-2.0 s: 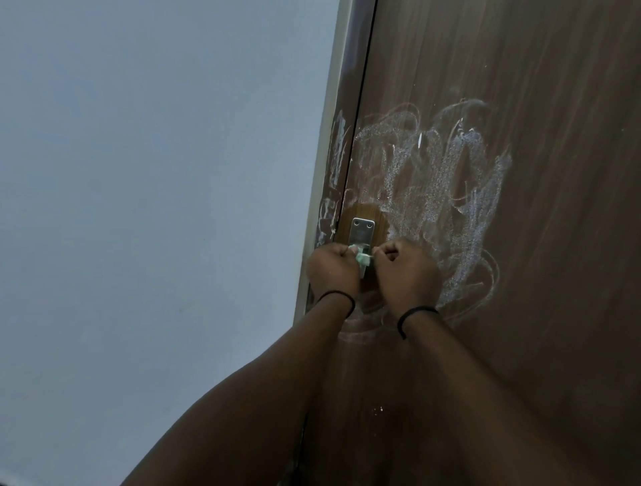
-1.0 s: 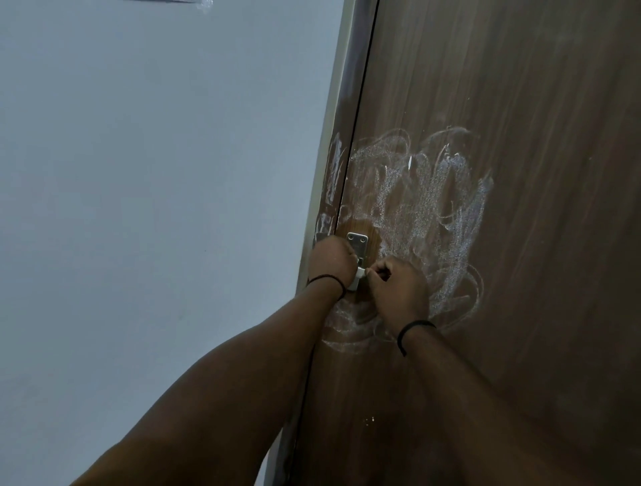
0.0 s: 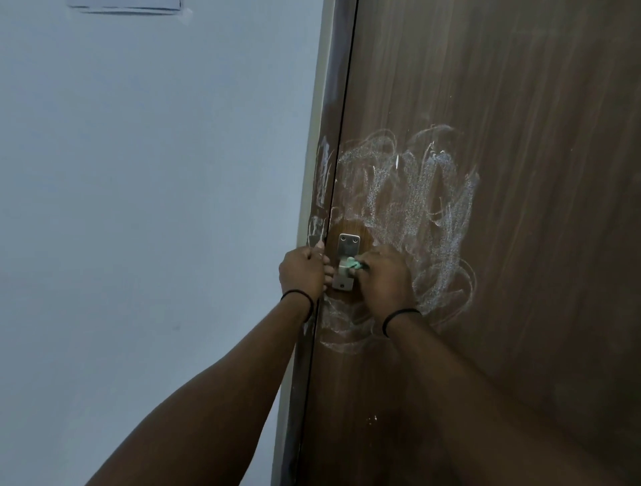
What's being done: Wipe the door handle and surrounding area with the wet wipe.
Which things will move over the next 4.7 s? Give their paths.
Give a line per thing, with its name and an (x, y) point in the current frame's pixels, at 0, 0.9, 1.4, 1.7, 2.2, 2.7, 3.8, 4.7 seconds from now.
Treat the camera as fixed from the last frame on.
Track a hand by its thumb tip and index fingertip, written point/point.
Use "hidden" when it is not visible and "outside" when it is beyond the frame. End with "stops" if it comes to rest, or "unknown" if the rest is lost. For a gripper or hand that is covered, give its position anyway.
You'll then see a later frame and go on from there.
green wet wipe: (350, 264) (400, 277) (348, 260) (394, 278) (353, 285) (393, 291) (337, 254) (380, 263)
left hand: (319, 242)/(327, 263) (334, 266)/(340, 266) (308, 244)/(342, 268) (311, 245)/(342, 268) (325, 252)/(342, 267) (326, 273)/(335, 287) (321, 252)/(334, 264) (322, 278)/(331, 279)
right hand: (359, 270)/(356, 266) (408, 283)/(407, 268) (358, 285)/(344, 266) (411, 296)/(393, 277) (358, 288)/(356, 278) (393, 294)/(389, 289) (344, 255)/(338, 253) (387, 265)/(382, 257)

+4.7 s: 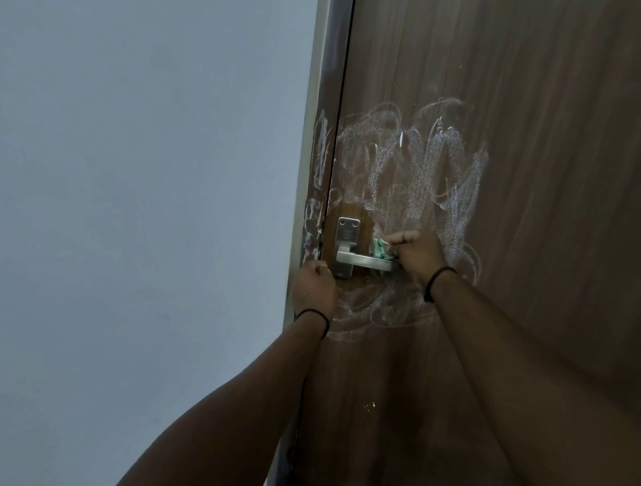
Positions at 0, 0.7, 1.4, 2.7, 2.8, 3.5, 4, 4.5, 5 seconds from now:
green wet wipe: (381, 248) (330, 252) (350, 285) (349, 270) (347, 257) (327, 200) (335, 205) (353, 186) (337, 174)
left hand: (320, 265)/(330, 266) (321, 245)/(323, 241) (345, 289)/(346, 287) (341, 265)/(344, 261) (341, 259)/(347, 249) (336, 249)/(342, 244) (334, 243)/(342, 219) (334, 238)/(345, 208) (333, 238)/(344, 212)
right hand: (389, 251)/(383, 242) (346, 277)/(340, 274) (354, 298)/(357, 282) (347, 277)/(350, 265) (351, 268)/(352, 252) (339, 197)/(333, 195) (348, 206)/(348, 214) (362, 192)/(358, 190) (345, 180)/(342, 178)

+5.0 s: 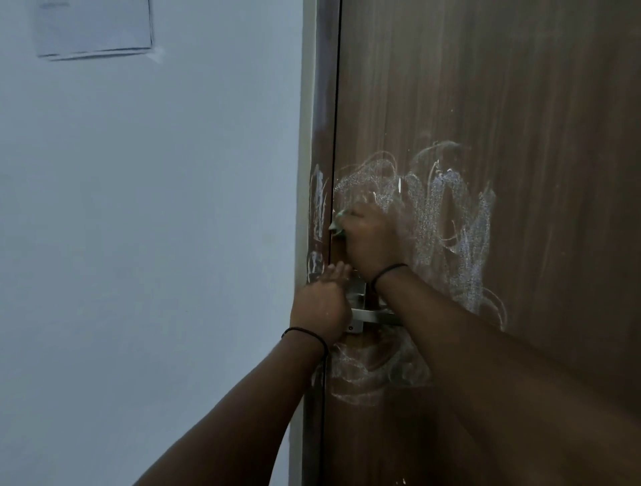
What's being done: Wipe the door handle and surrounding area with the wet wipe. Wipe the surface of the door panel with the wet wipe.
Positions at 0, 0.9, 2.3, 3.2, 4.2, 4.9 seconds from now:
green wet wipe: (338, 224) (334, 212) (380, 156) (399, 214) (393, 248) (439, 228)
left hand: (338, 292)/(348, 262) (338, 291)/(346, 266) (351, 247)/(347, 214) (345, 251)/(346, 215) (348, 271)/(347, 235) (364, 281)/(362, 245)
right hand: (346, 230)/(343, 228) (343, 245)/(341, 213) (373, 194)/(383, 161) (408, 250)/(406, 217) (403, 284)/(399, 249) (441, 267)/(447, 233)

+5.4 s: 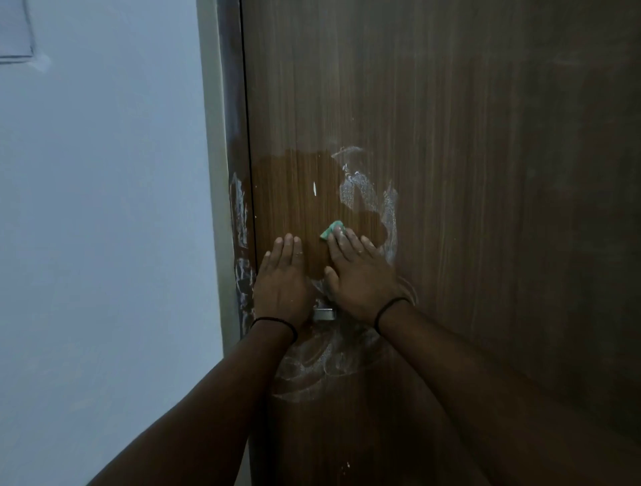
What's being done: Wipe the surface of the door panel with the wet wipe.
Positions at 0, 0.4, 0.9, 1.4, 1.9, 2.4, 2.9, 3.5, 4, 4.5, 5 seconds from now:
green wet wipe: (332, 229) (343, 206) (340, 168) (347, 159) (333, 129) (348, 202) (397, 189) (364, 236) (393, 245) (360, 274) (394, 287)
left hand: (306, 267)/(294, 236) (307, 252)/(303, 223) (307, 251)/(303, 224) (302, 253)/(305, 225) (302, 256)/(304, 225) (302, 256)/(303, 224) (303, 258)/(304, 226) (305, 261)/(303, 230) (304, 264)/(303, 231) (306, 267)/(302, 234) (308, 268)/(303, 234)
right hand: (330, 264)/(334, 232) (347, 240)/(349, 210) (334, 201)/(343, 172) (347, 191)/(351, 161) (323, 164)/(336, 135) (352, 238)/(355, 207) (393, 225)/(400, 195) (366, 273)/(370, 242) (391, 283)/(397, 254) (360, 311)/(363, 280) (397, 322)/(399, 291)

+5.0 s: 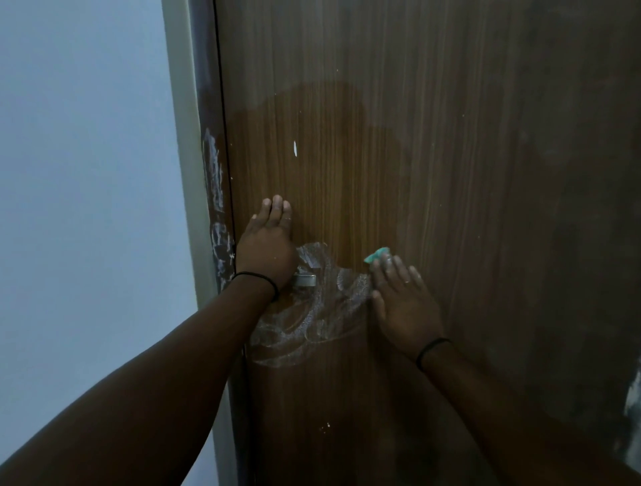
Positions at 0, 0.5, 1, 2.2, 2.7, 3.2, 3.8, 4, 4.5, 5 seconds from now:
green wet wipe: (377, 256) (399, 244) (357, 262) (334, 266) (331, 258) (318, 235) (293, 254) (322, 257) (313, 245) (320, 265)
left hand: (287, 235)/(283, 199) (290, 238)/(282, 203) (296, 247)/(287, 214) (267, 294)/(257, 301) (269, 286)/(261, 273) (274, 247)/(269, 222) (264, 228)/(259, 198) (264, 229)/(258, 199) (268, 234)/(260, 205) (272, 238)/(261, 207)
right hand: (378, 290)/(382, 259) (385, 276)/(400, 249) (349, 299)/(357, 269) (334, 305)/(337, 272) (342, 293)/(337, 261) (333, 267)/(320, 240) (322, 275)/(294, 258) (347, 279)/(322, 255) (333, 275)/(317, 248) (329, 303)/(319, 272)

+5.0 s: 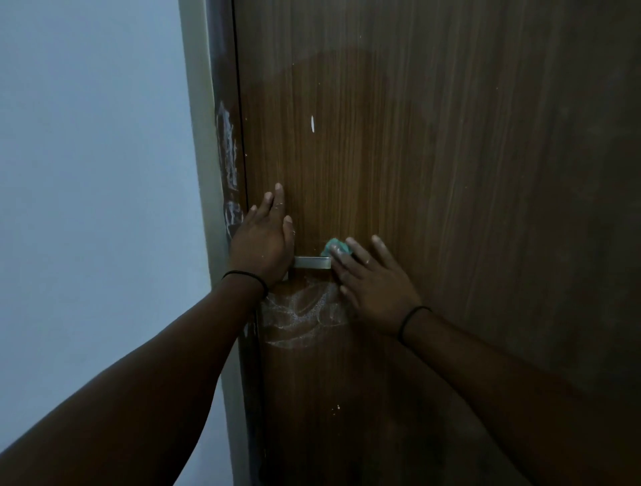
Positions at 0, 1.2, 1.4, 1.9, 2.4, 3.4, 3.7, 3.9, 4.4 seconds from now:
green wet wipe: (335, 248) (356, 286) (371, 282) (338, 272) (299, 279) (384, 298) (407, 304) (374, 300) (352, 322)
left hand: (287, 217)/(277, 185) (300, 223)/(287, 193) (303, 294)/(296, 285) (288, 357)/(274, 317) (294, 370)/(273, 329) (319, 378)/(314, 345) (331, 381)/(328, 341) (337, 369)/(331, 333) (297, 366)/(290, 383)
right hand: (344, 286)/(334, 255) (354, 325)/(354, 288) (372, 321)/(374, 285) (343, 311)/(339, 276) (304, 319)/(300, 285) (382, 337)/(386, 305) (402, 341)/(406, 307) (369, 342)/(372, 306) (364, 360)/(353, 327)

